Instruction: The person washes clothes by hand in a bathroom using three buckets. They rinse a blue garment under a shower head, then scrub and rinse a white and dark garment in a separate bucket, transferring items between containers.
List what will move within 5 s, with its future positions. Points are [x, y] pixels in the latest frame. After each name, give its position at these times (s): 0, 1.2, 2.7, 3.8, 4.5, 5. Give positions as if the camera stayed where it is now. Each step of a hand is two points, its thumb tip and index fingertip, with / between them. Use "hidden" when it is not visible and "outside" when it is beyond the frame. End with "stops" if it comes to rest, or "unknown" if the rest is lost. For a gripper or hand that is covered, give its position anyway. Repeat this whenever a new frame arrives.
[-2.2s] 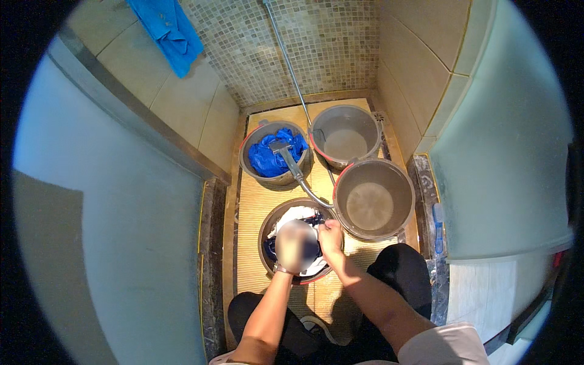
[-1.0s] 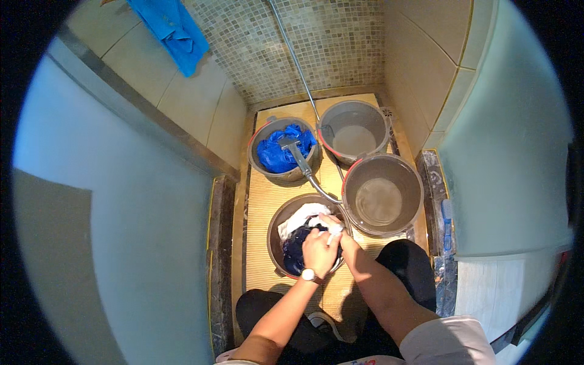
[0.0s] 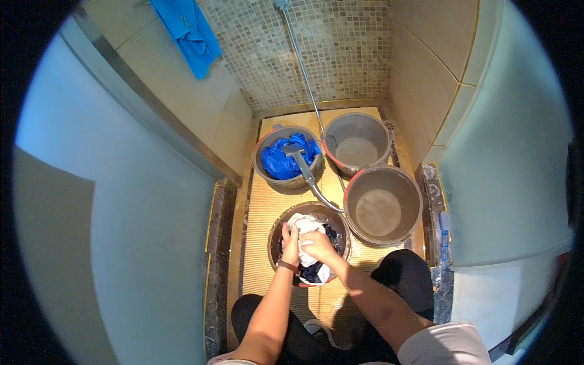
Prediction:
left hand: [297, 227]/[297, 227] [304, 235]/[303, 241] [309, 227]/[306, 232] [306, 225]/[300, 234] [304, 246]/[301, 249] [310, 239]/[297, 225]
right hand: [303, 245]/[304, 241] [320, 235]/[322, 234] [312, 226]/[310, 232] [310, 232]/[309, 236] [309, 243]/[310, 231] [311, 238]/[311, 237]

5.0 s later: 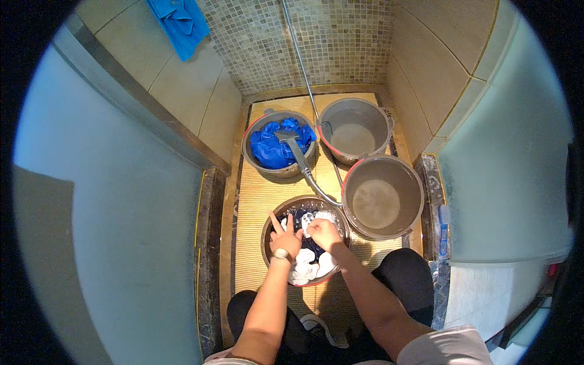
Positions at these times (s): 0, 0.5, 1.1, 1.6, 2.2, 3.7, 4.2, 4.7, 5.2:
left hand: [304, 232]/[290, 217] [297, 223]/[294, 229] [304, 235]/[295, 229] [307, 226]/[305, 229] [292, 231]/[290, 214] [300, 240]/[296, 223] [331, 234]/[324, 232] [307, 238]/[298, 223] [322, 234]/[316, 239]
right hand: [306, 232]/[306, 230] [308, 213]/[318, 204] [308, 233]/[313, 224] [315, 213]/[315, 211] [303, 233]/[308, 234] [319, 229]/[320, 220] [320, 227]/[319, 217] [307, 235]/[317, 218] [319, 217]/[314, 221]

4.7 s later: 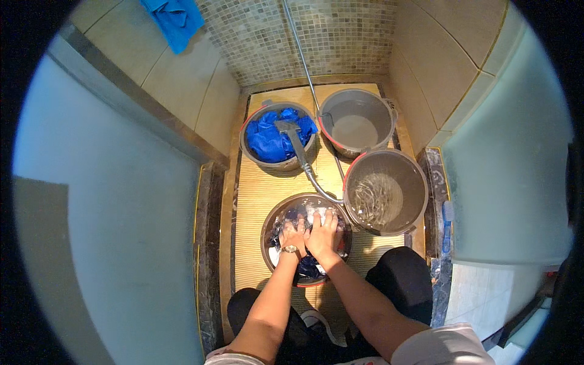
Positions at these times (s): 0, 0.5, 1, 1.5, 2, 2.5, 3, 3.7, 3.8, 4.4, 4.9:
left hand: [307, 233]/[298, 217] [323, 231]/[317, 235] [303, 241]/[294, 214] [300, 231]/[293, 226] [291, 222]/[282, 220] [308, 227]/[294, 221] [323, 233]/[319, 238] [306, 245]/[297, 223] [301, 240]/[296, 229] [296, 234]/[298, 225] [291, 219]/[280, 215]
right hand: [307, 231]/[318, 213] [320, 212]/[315, 216] [307, 244]/[310, 230] [312, 216]/[313, 209] [304, 223]/[302, 226] [300, 246]/[302, 237] [313, 220]/[311, 218] [307, 243]/[312, 212] [307, 237]/[314, 208] [307, 221]/[306, 220] [296, 259]/[290, 252]

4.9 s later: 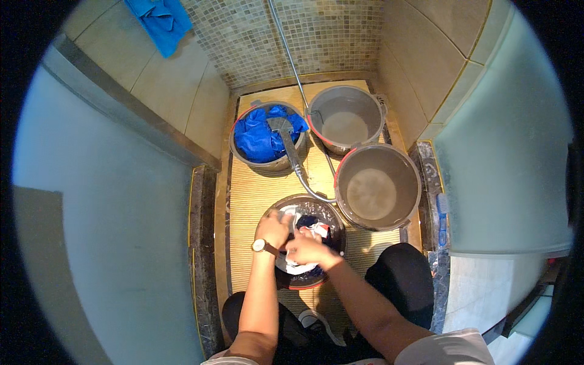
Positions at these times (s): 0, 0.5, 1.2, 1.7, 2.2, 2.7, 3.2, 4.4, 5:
left hand: [288, 217]/[276, 214] [287, 229]/[280, 228] [296, 223]/[282, 214] [304, 232]/[300, 220] [315, 236]/[317, 230] [305, 249]/[304, 230] [327, 246]/[323, 236] [290, 240]/[291, 226] [302, 254]/[292, 223]
right hand: [294, 258]/[287, 251] [307, 229]/[319, 212] [304, 231]/[305, 231] [312, 228]/[315, 224] [313, 224]/[310, 222] [303, 258]/[308, 243] [316, 216]/[313, 214] [298, 233]/[296, 224] [313, 245]/[309, 234]

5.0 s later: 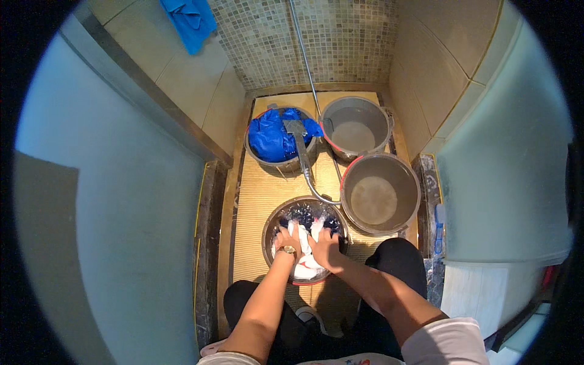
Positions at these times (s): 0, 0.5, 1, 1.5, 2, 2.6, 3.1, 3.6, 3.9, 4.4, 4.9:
white and navy garment: [305, 245] [300, 245] [292, 233] [307, 241] [304, 240] [307, 242] [308, 238] [308, 240] [300, 241] [293, 240] [262, 242]
left hand: [303, 252]/[295, 222] [276, 219]/[277, 219] [242, 204]/[251, 207] [312, 268]/[295, 230] [304, 252]/[289, 221] [303, 251]/[295, 241] [300, 216]/[305, 211] [301, 229]/[288, 230] [302, 237]/[296, 236] [281, 240]/[290, 241] [211, 239]/[219, 238]
right hand: [314, 245]/[311, 234] [302, 239]/[306, 221] [302, 220]/[298, 201] [314, 239]/[301, 226] [311, 221]/[305, 219] [307, 237]/[296, 221] [315, 200]/[308, 198] [313, 231]/[322, 227] [313, 234]/[315, 232] [300, 247]/[293, 241] [178, 251]/[199, 255]

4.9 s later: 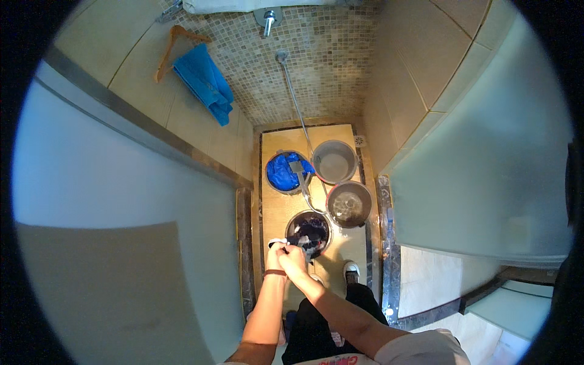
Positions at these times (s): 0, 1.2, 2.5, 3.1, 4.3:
white and navy garment: [301, 242] [302, 256] [304, 246] [306, 250] [298, 254]
left hand: [283, 243]/[285, 242] [270, 264]/[301, 259] [293, 259]/[305, 251] [297, 243]/[304, 241] [273, 255]/[286, 251]
right hand: [280, 249]/[282, 249] [291, 259]/[289, 262] [303, 235]/[297, 241] [307, 265]/[308, 266] [303, 259]/[296, 258]

